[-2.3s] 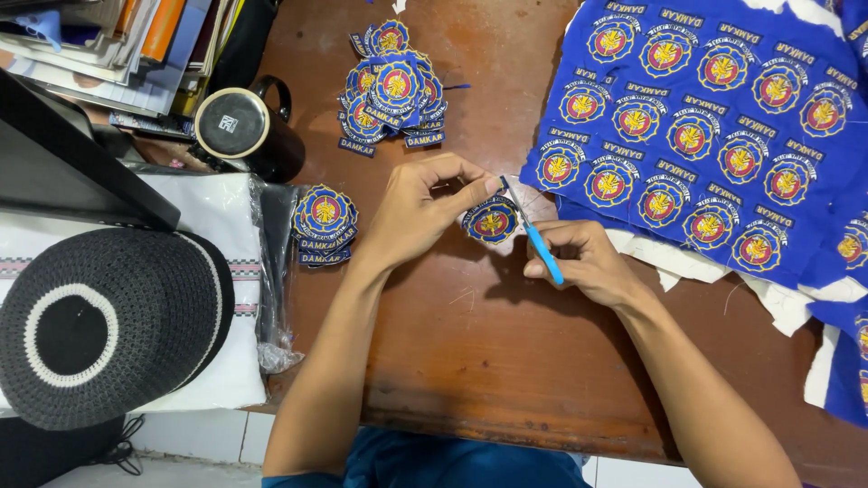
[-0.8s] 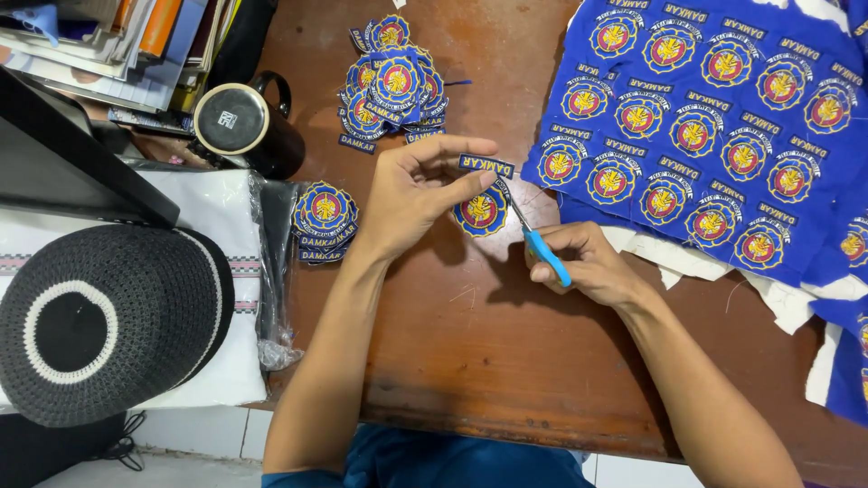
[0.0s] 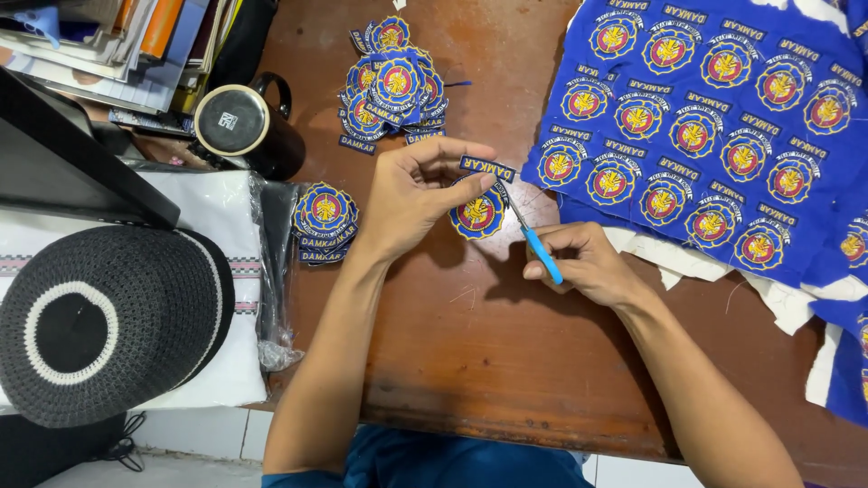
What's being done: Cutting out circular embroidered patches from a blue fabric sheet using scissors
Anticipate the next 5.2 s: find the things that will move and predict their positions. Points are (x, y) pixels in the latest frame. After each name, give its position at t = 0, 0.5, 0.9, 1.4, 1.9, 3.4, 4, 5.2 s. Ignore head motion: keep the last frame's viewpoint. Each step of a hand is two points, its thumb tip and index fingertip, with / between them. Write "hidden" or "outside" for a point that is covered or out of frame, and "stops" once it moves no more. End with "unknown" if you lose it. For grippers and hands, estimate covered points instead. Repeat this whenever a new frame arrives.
blue-handled scissors: (530, 235) (531, 231) (541, 220) (537, 231) (539, 238) (531, 238) stops
round embroidered DAMKAR patch: (479, 203) (478, 194) (493, 186) (489, 200) (472, 206) (469, 195) stops
left hand: (496, 183)/(489, 148) (488, 169)/(481, 140) (483, 170)/(477, 136) (493, 172)/(491, 156) (489, 182)/(486, 168) (492, 171)/(482, 150) (489, 169)/(478, 148) (486, 164)/(476, 144)
right hand: (520, 272)/(551, 282) (526, 263)/(543, 276) (535, 249)/(541, 270) (528, 264)/(535, 275) (538, 276)/(562, 282) (524, 276)/(555, 283) stops

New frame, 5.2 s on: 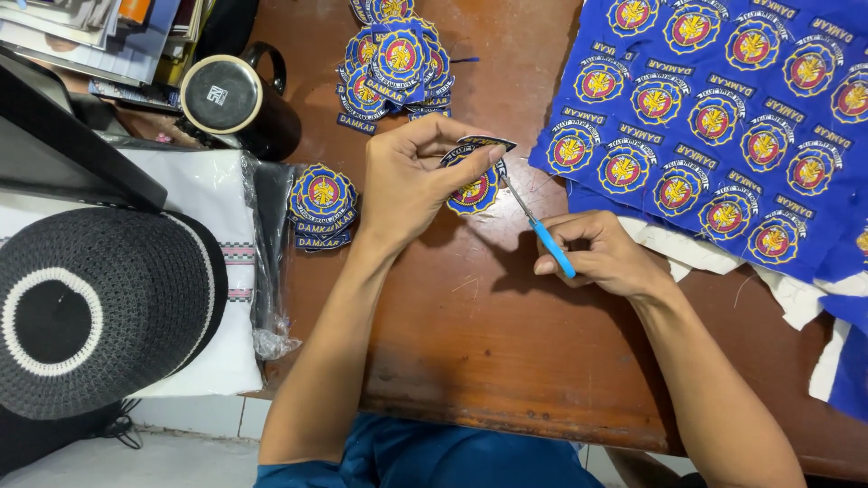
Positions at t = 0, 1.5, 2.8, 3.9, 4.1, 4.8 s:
right hand: (530, 267)/(570, 275) (528, 271)/(565, 279) (527, 273)/(567, 279) (523, 267)/(563, 277) (524, 266)/(564, 276) (516, 261)/(550, 275)

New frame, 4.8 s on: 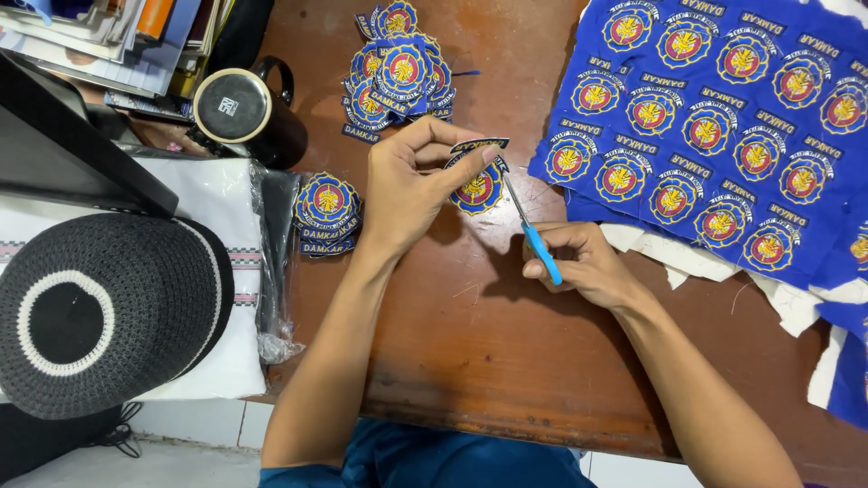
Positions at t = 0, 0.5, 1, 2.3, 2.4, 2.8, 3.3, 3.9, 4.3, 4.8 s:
round embroidered DAMKAR patch: (476, 179) (495, 175) (500, 178) (493, 181) stops
left hand: (496, 152)/(483, 133) (502, 148)/(486, 139) (508, 153)/(489, 142) (507, 163)/(479, 142) stops

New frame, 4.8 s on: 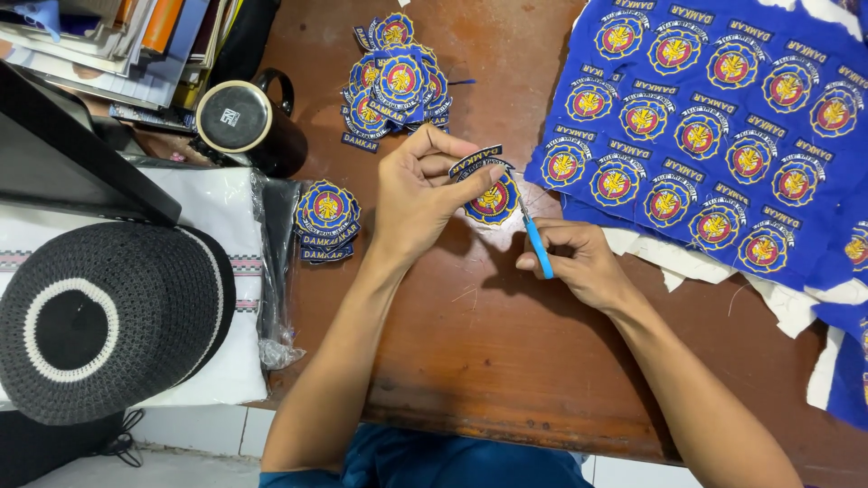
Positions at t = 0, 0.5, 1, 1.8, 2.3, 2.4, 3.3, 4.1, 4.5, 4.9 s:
round embroidered DAMKAR patch: (486, 188) (477, 186) (473, 175) (472, 175) (473, 179) (481, 184) (484, 191) (483, 187) (479, 187) (476, 183)

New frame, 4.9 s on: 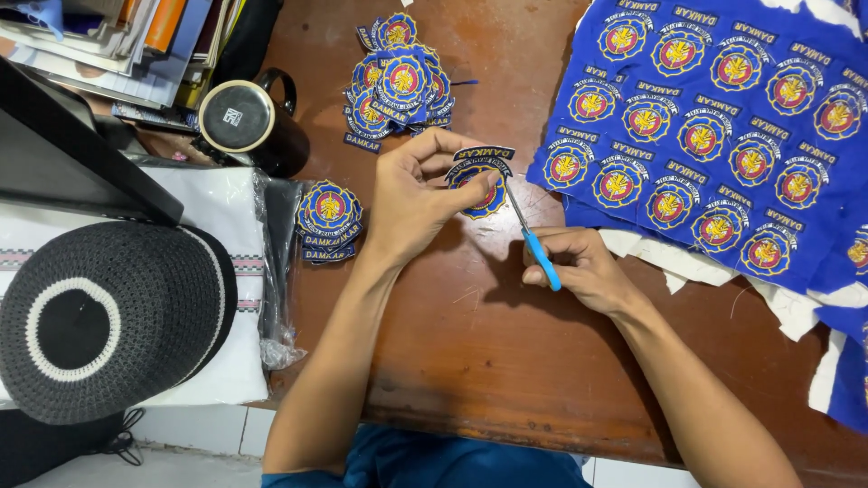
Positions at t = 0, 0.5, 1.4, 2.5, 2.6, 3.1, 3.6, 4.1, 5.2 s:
blue-handled scissors: (529, 235) (528, 235) (532, 236) (534, 232) (531, 232) (548, 207) (547, 207) (585, 194) (599, 187)
round embroidered DAMKAR patch: (479, 184) (478, 182) (485, 188) (485, 183) (484, 183) (477, 174) (498, 176) (526, 178) (557, 184)
left hand: (496, 180)/(486, 149) (494, 178)/(486, 146) (503, 183)/(487, 148) (500, 169)/(482, 137) (498, 172)/(482, 140) (491, 160)/(479, 139) (482, 167)/(472, 135) (519, 178)/(515, 153) (531, 218)/(522, 201)
right hand: (519, 274)/(544, 287) (517, 273)/(543, 286) (522, 273)/(543, 287) (521, 264)/(544, 285) (522, 268)/(541, 286) (536, 235)/(551, 263) (529, 234)/(547, 262) (541, 219)/(544, 214) (556, 200)/(572, 217)

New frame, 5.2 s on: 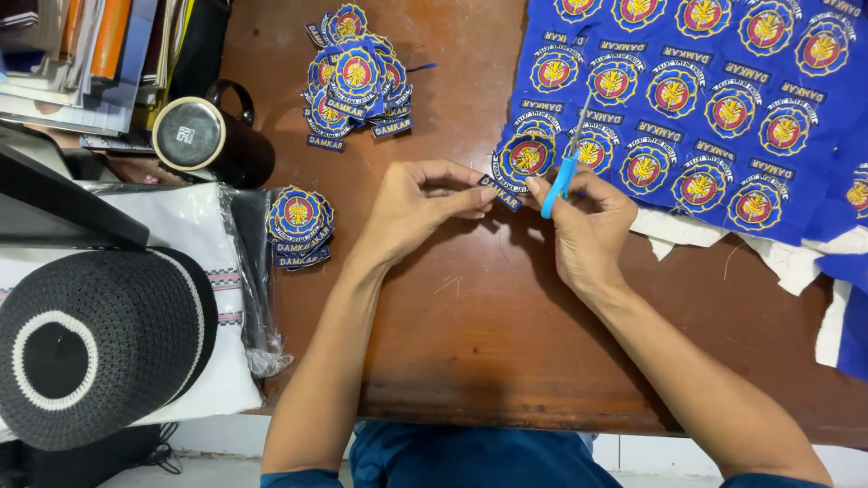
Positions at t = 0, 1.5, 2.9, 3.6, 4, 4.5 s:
blue-handled scissors: (567, 164) (550, 179) (553, 173) (505, 216) stops
round embroidered DAMKAR patch: (522, 165) (499, 224) (505, 221) (479, 197) stops
left hand: (496, 203)/(489, 186) (495, 206)/(498, 188) (513, 202)/(508, 199) (472, 172)/(465, 162) (465, 166)/(457, 156) (465, 166)/(459, 158)
right hand: (525, 181)/(543, 197) (518, 205)/(541, 217) (516, 203)/(532, 209) (502, 244)/(520, 281) stops

